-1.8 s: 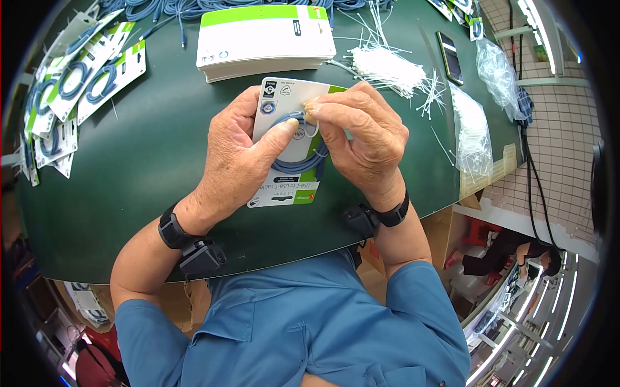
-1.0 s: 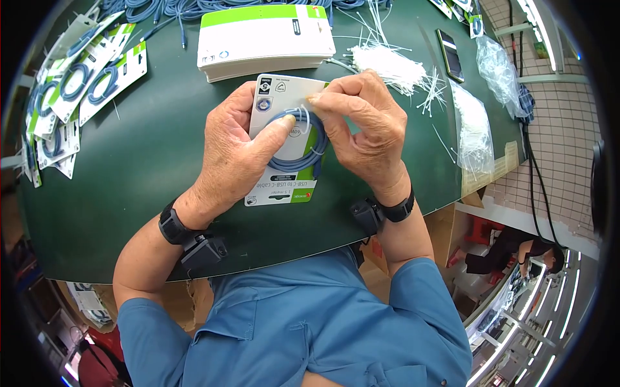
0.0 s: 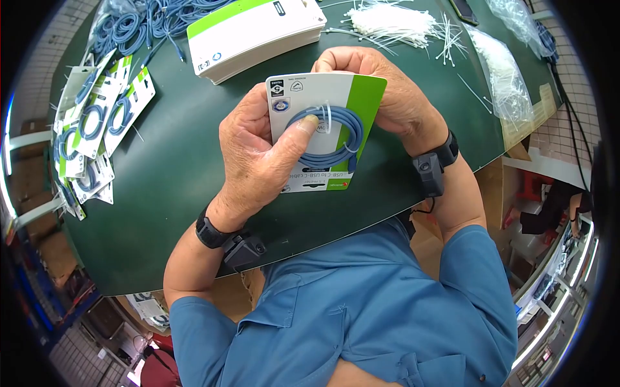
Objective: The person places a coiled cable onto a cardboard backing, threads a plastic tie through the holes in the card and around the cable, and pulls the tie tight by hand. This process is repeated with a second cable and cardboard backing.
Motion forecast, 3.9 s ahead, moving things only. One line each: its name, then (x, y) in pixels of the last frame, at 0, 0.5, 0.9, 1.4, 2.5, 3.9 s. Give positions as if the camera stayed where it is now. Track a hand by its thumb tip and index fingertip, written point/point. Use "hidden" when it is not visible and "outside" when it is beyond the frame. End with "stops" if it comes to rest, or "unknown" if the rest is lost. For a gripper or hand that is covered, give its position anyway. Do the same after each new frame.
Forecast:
white and green cardboard backing: (322, 132) (323, 137) (315, 148) (319, 165) (93, 119) (93, 119)
coiled blue cable: (325, 136) (324, 143) (316, 152) (321, 168) (91, 122) (91, 122)
white plastic zip tie: (327, 118) (328, 118) (317, 85) (307, 96) hidden hidden
left hand: (312, 124)/(304, 89) (320, 129)/(308, 93) (324, 125)/(301, 111) (319, 137)/(297, 117) (116, 71)/(116, 64) outside/(270, 14)
right hand: (322, 81)/(320, 86) (310, 86)/(321, 85) (321, 68)/(331, 70) (365, 25)/(367, 35) (327, 49)/(335, 56) (341, 58)/(306, 64)

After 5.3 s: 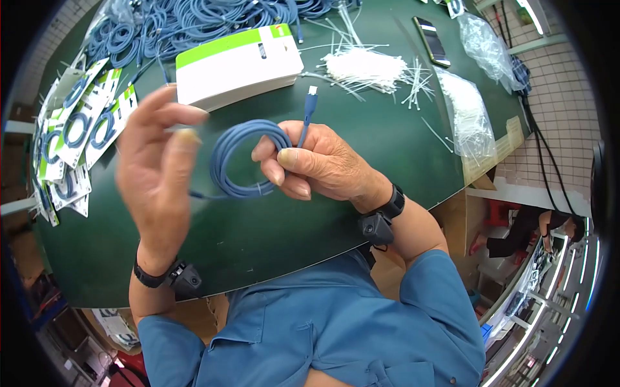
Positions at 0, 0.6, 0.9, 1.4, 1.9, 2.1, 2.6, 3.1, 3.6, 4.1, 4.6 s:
coiled blue cable: (251, 160) (249, 140) (253, 157) (267, 186) (261, 173) (264, 149) (271, 133) (275, 135) (251, 135) (251, 156) (288, 92)
left hand: (185, 133)/(171, 93) (225, 137)/(226, 111) (240, 141)/(245, 122) (261, 175)/(268, 160) (253, 164)/(253, 129) (245, 156)/(231, 108) (299, 168)/(306, 109) (293, 172)/(301, 163) (267, 186)/(278, 179) (248, 196)/(263, 192) (268, 131)/(281, 112)
right hand: (278, 154)/(258, 163) (271, 140)/(260, 151) (268, 134)/(264, 157) (261, 181)/(285, 196) (263, 167)/(281, 187) (271, 142)/(286, 171) (283, 124)/(282, 124) (293, 135)/(283, 107) (276, 176)/(262, 150) (281, 195)/(272, 175) (299, 140)/(306, 127)

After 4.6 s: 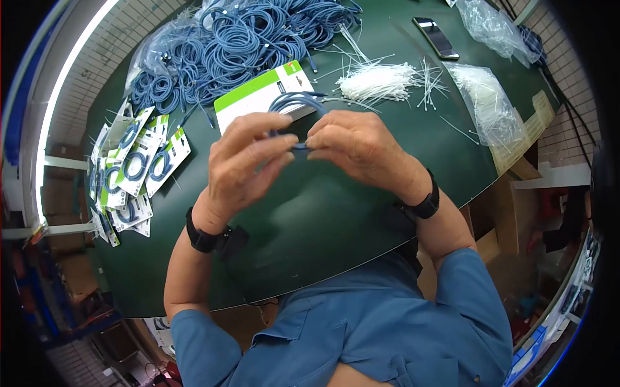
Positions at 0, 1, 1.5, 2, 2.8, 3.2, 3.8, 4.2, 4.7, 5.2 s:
coiled blue cable: (296, 121) (324, 87) (349, 64) (285, 134) (281, 151) (285, 151) (276, 165) stops
white and green cardboard backing: (260, 97) (268, 90) (261, 99) (261, 99) (284, 171) (299, 155) (292, 163) (299, 172) (294, 172) (300, 169)
left hand: (288, 153)/(291, 137) (265, 113)/(262, 81) (236, 136)/(239, 120) (286, 189)/(283, 185) (280, 192)/(289, 188) (298, 180)/(305, 167) (278, 169)/(280, 165) stops
right hand: (315, 157)/(315, 145) (327, 122)/(333, 108) (350, 100)/(358, 87) (295, 163)/(298, 155) (304, 178)/(303, 167) (305, 178)/(303, 168) (293, 192)/(286, 183) (299, 194)/(287, 184) (298, 180)/(290, 175) (355, 102)/(350, 92)

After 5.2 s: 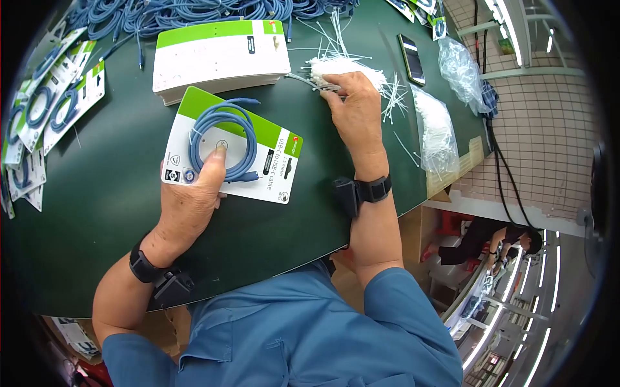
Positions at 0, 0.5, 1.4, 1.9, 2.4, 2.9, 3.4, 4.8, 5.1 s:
coiled blue cable: (223, 142) (223, 142) (221, 141) (213, 140) (197, 145) (203, 143) (229, 183) (344, 245) (343, 246)
white and green cardboard backing: (232, 147) (231, 144) (226, 149) (215, 146) (203, 144) (213, 147) (226, 171) (288, 251) (288, 252)
white plastic zip tie: hidden hidden hidden hidden hidden (330, 74) (373, 70) (303, 184) (292, 191)
left hand: (222, 148)/(219, 141) (221, 148)/(220, 140) (221, 146)/(217, 135) (213, 144)/(207, 129) (198, 150)/(196, 132) (201, 152)/(195, 141) (213, 180)/(216, 158) (259, 248)/(283, 230) (259, 248)/(282, 229)
right hand: (325, 90)/(325, 78) (318, 85)/(321, 79) (322, 83)/(329, 80) (316, 89)/(324, 86) (325, 84)/(332, 83) (332, 79)/(332, 73) (368, 85)/(368, 73) (302, 187)/(307, 170) (299, 184)/(304, 167)

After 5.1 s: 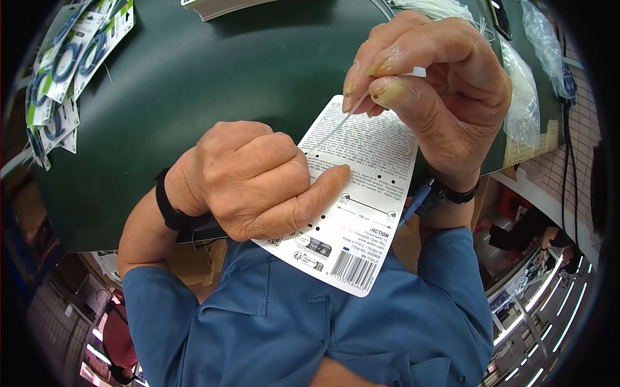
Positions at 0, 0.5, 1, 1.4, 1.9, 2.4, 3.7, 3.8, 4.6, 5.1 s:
coiled blue cable: (417, 201) (418, 201) (422, 193) (371, 165) outside outside outside outside outside outside
white and green cardboard backing: (344, 193) (345, 195) (349, 197) (327, 147) outside outside outside outside outside outside
white plastic zip tie: (360, 101) (336, 119) (340, 130) (346, 80) (297, 61) (316, 76) (313, 84) (313, 94) (299, 99) (300, 102)
left hand: (307, 184)/(340, 163) (309, 182)/(341, 162) (317, 174)/(333, 151) (307, 146)/(317, 104) outside (282, 21)/outside outside outside outside outside
right hand: (374, 91)/(383, 64) (336, 120)/(345, 107) (336, 147)/(346, 129) (445, 20)/(456, 6) (326, 58)/(321, 51) (315, 63)/(305, 49) (310, 52)/(317, 34) (306, 61)/(313, 46) (285, 99)/(298, 91) (284, 108)/(302, 102)

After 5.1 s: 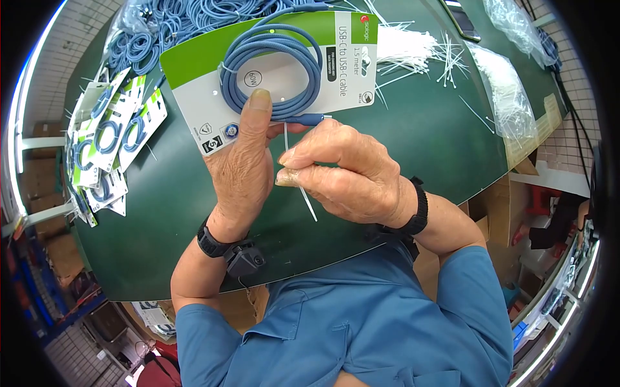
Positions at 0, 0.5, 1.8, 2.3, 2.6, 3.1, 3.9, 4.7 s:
coiled blue cable: (271, 74) (272, 76) (302, 91) (294, 88) (293, 88) (292, 86) hidden hidden
white and green cardboard backing: (273, 75) (275, 77) (296, 87) (286, 83) (285, 83) (284, 81) hidden hidden
white plastic zip tie: (294, 176) (294, 179) (306, 128) (307, 143) (307, 146) (301, 146) hidden hidden
left hand: (258, 93)/(254, 73) (259, 96)/(251, 73) (293, 107)/(292, 94) (288, 108)/(283, 94) (287, 106)/(284, 94) (285, 105)/(281, 93) (284, 123)/(282, 107) (243, 106)/(249, 90)
right hand: (287, 180)/(291, 177) (287, 185)/(293, 182) (314, 120)/(296, 116) (323, 147)/(303, 140) (317, 138)/(301, 132) (308, 136)/(300, 134) (312, 129)/(304, 126) (299, 140)/(308, 133)

